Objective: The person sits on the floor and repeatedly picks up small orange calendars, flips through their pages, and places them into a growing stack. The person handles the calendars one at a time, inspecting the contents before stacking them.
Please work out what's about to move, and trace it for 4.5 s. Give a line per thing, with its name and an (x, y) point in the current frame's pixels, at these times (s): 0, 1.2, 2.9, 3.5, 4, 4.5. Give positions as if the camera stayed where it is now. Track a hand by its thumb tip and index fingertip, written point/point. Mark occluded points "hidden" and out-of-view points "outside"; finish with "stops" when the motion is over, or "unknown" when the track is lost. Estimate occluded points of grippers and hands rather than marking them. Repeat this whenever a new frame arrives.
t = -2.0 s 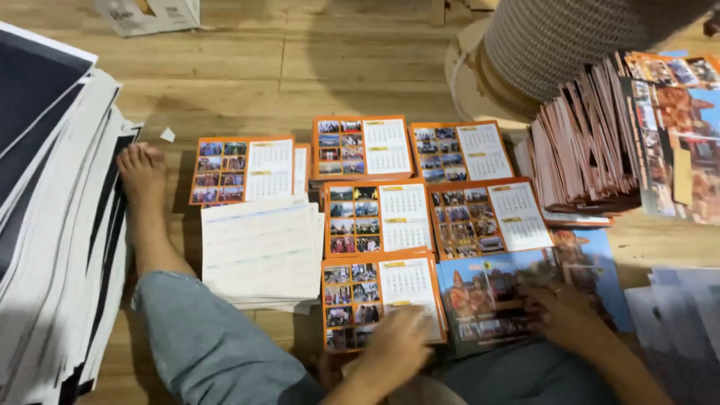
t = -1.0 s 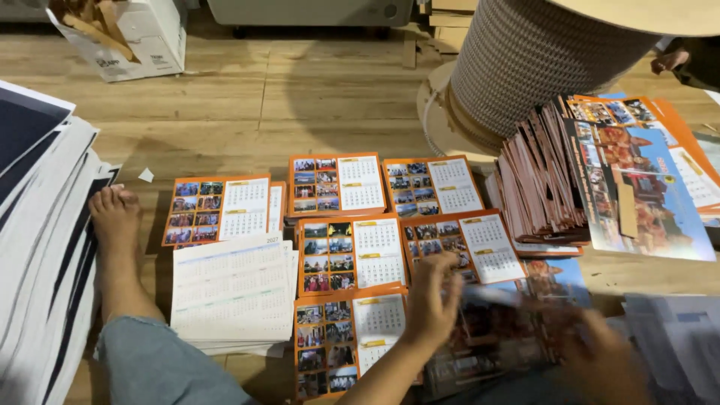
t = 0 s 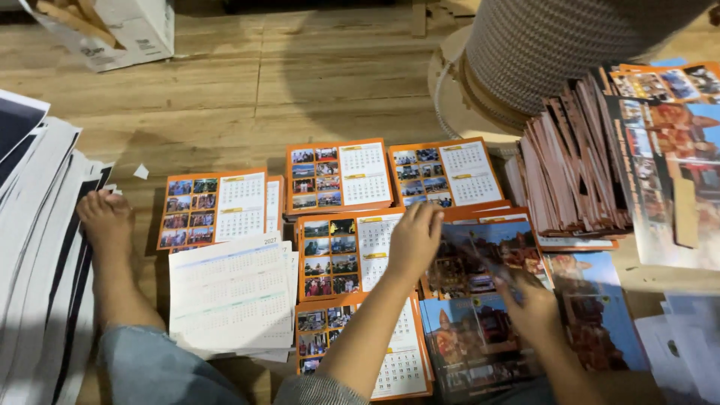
calendar page set with blue cover: (489, 256) (500, 338) (366, 349) (355, 369) (460, 281) (362, 264)
left hand: (439, 214)/(440, 211) (433, 371)/(427, 366) outside (314, 375)/(309, 376) (324, 290)/(331, 281) (326, 283)/(330, 277)
right hand: (500, 284)/(506, 287) (533, 397)/outside (389, 388)/(364, 374) (383, 404)/(357, 381) (482, 317)/(485, 307) (377, 296)/(366, 272)

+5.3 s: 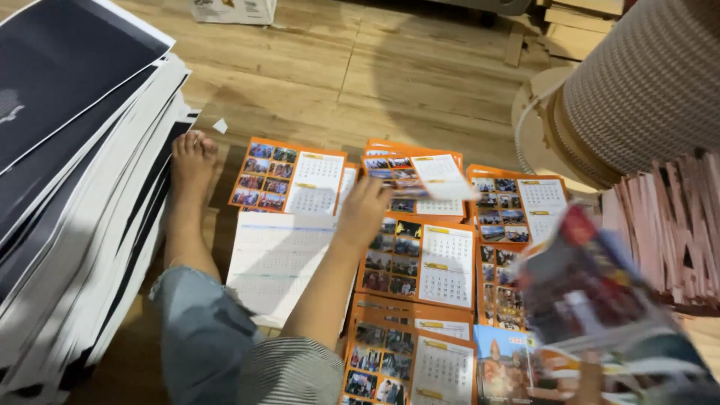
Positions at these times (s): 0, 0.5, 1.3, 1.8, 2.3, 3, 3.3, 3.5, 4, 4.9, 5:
calendar page set with blue cover: (602, 309) (452, 308) (443, 311) (441, 309) (467, 294) (404, 344) (380, 356) (387, 339) (532, 323) (396, 363) (399, 369)
white year calendar page: (279, 264) (279, 264) (279, 264) (279, 264) (279, 264) (279, 264) (279, 264) (279, 264) (296, 274) (353, 382) hidden
left hand: (382, 208)/(385, 202) (403, 322)/(401, 329) (332, 229)/(323, 224) (320, 214)/(328, 217) (321, 187)/(313, 177) (321, 379)/(339, 343) (334, 371)/(331, 377) (309, 329)/(298, 306) (288, 327)/(302, 323) outside/(386, 404) (317, 366)/(322, 367)
right hand: (544, 336)/(549, 381) (435, 356)/(442, 320) (454, 362)/(441, 327) (450, 357)/(440, 323) (481, 344)/(478, 320) (433, 392)/(406, 354) (370, 403)/(376, 364) (406, 384)/(396, 357) (521, 373)/(529, 402) outside/(418, 379) outside/(413, 381)

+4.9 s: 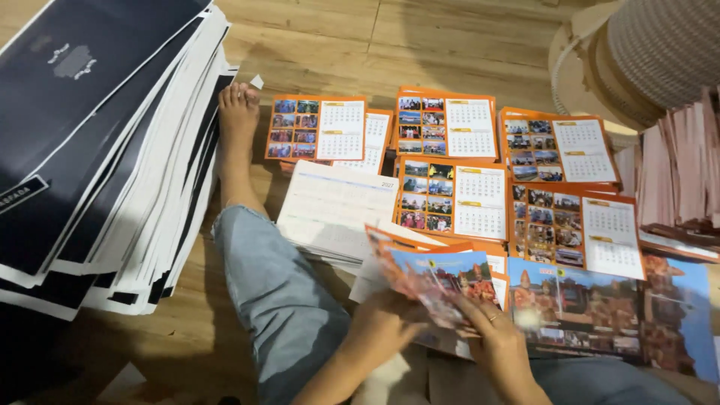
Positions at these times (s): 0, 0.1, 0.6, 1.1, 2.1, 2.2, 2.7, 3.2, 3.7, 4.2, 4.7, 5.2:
calendar page set with blue cover: (436, 281) (438, 290) (434, 298) (440, 295) (465, 292) (465, 286) (533, 291) (698, 364) (692, 319) stops
calendar page set with blue cover: (574, 309) (574, 309) (574, 309) (574, 309) (574, 309) (574, 309) (574, 309) (574, 309) (574, 309) (586, 313) (580, 314) (675, 297)
left hand: (434, 320)/(427, 314) (363, 286)/(368, 287) (342, 258)/(375, 280) (393, 311)/(390, 310) (413, 295)/(404, 258) (421, 297)/(410, 260) (408, 293)/(407, 270) (417, 295)/(428, 277) (434, 341)/(445, 297) (525, 346)/(536, 336) (527, 347)/(532, 352) (568, 240)/(563, 226)
right hand: (473, 334)/(456, 300) (479, 331)/(451, 300) (437, 342)/(429, 302) (512, 301)/(550, 265) (504, 312)/(539, 273) (496, 312)/(529, 277) (614, 333)/(626, 323) outside (633, 340)/(638, 318) (553, 364)/(551, 307) (558, 367)/(550, 311) (707, 337)/(707, 318)

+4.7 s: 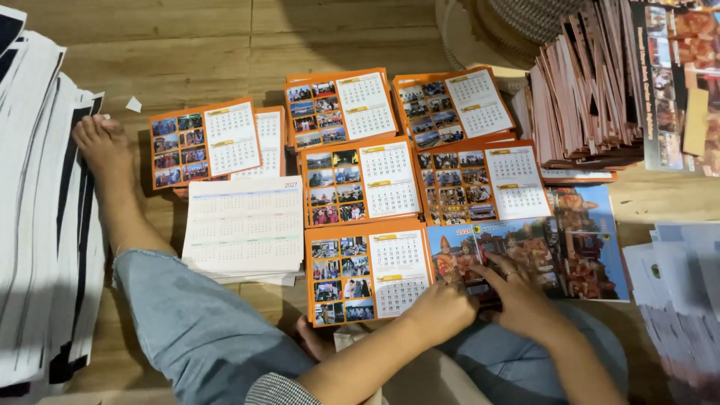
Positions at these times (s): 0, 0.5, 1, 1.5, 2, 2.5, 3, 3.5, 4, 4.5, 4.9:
calendar page set with blue cover: (493, 264) (561, 227) (489, 174) (488, 180) (492, 190) (565, 167) (398, 257) (374, 282) (354, 286) (444, 233) (375, 201)
left hand: (455, 308)/(459, 312) (457, 200)/(455, 186) (460, 218)/(465, 216) (459, 194)/(458, 185) (425, 151)/(426, 148) (405, 140)/(416, 122) (359, 290)/(358, 293) (328, 334)/(330, 312) (323, 313)/(319, 308) (317, 244)/(321, 217) (309, 240)/(315, 226)
right hand: (489, 317)/(472, 267) (592, 259)/(590, 241) (488, 212)/(479, 195) (471, 230)/(483, 213) (491, 209)/(501, 203) (560, 204)/(576, 195) (392, 313)/(381, 273) (400, 308)/(378, 285) (380, 318)/(366, 298) (439, 230)/(444, 216) (388, 240)/(372, 219)

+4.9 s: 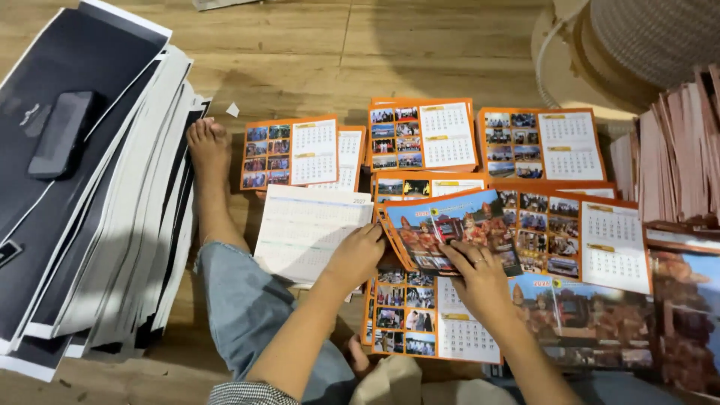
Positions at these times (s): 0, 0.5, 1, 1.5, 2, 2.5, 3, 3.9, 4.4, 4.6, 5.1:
calendar page set with blue cover: (452, 234) (450, 236) (458, 223) (547, 202) (466, 222) (474, 232) (470, 233) (443, 230) (423, 273) stops
orange calendar page: (290, 153) (290, 153) (290, 153) (290, 153) (290, 153) (290, 153) (302, 153) (392, 247) hidden hidden hidden
left hand: (374, 260)/(382, 247) (388, 247)/(385, 252) (394, 171)/(399, 169) (394, 162)/(398, 160) (440, 247)/(456, 248) (341, 180)/(318, 171) (346, 181)/(336, 174) (438, 293)/(428, 295) (377, 296)/(377, 286) (340, 301)/(344, 272) (326, 294)/(334, 282)
right hand: (455, 274)/(443, 250) (452, 273)/(446, 249) (477, 258)/(472, 238) (538, 243)/(543, 242) (487, 278)/(479, 240) (472, 273)/(462, 248) (474, 274)/(462, 247) (475, 284)/(462, 256) (431, 318)/(421, 288) (445, 314)/(425, 288) (434, 308)/(432, 283)

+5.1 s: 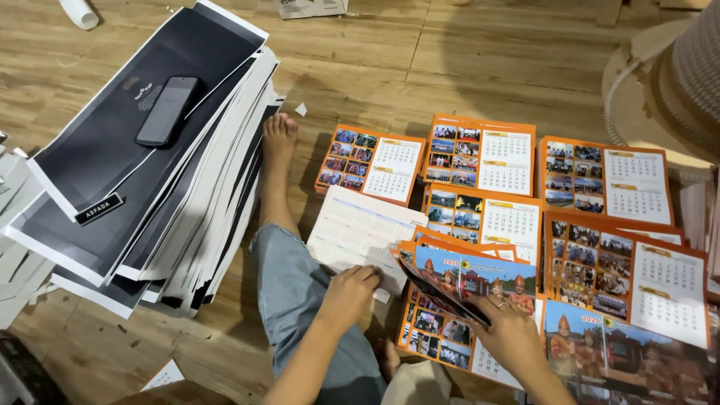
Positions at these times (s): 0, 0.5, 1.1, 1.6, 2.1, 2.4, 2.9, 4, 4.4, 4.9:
calendar page set with blue cover: (467, 283) (481, 268) (474, 312) (455, 327) (484, 335) (494, 326) (487, 329) outside outside outside
white year calendar page: (366, 236) (364, 238) (417, 309) hidden hidden hidden hidden hidden hidden hidden
left hand: (367, 290)/(377, 280) (372, 277)/(375, 254) (454, 370)/(456, 353) (369, 288)/(381, 296) (421, 344)/(422, 332) (425, 324)/(414, 293) (433, 325)/(401, 287) (437, 322)/(427, 290) (437, 320)/(434, 295) (470, 346)/(477, 312)
right hand: (470, 323)/(471, 298) (494, 311)/(502, 301) (501, 355)/(492, 335) (467, 376)/(449, 335) (538, 331)/(549, 322) (556, 347)/(570, 329) (541, 346)/(538, 340) outside outside (668, 318)/(696, 312)

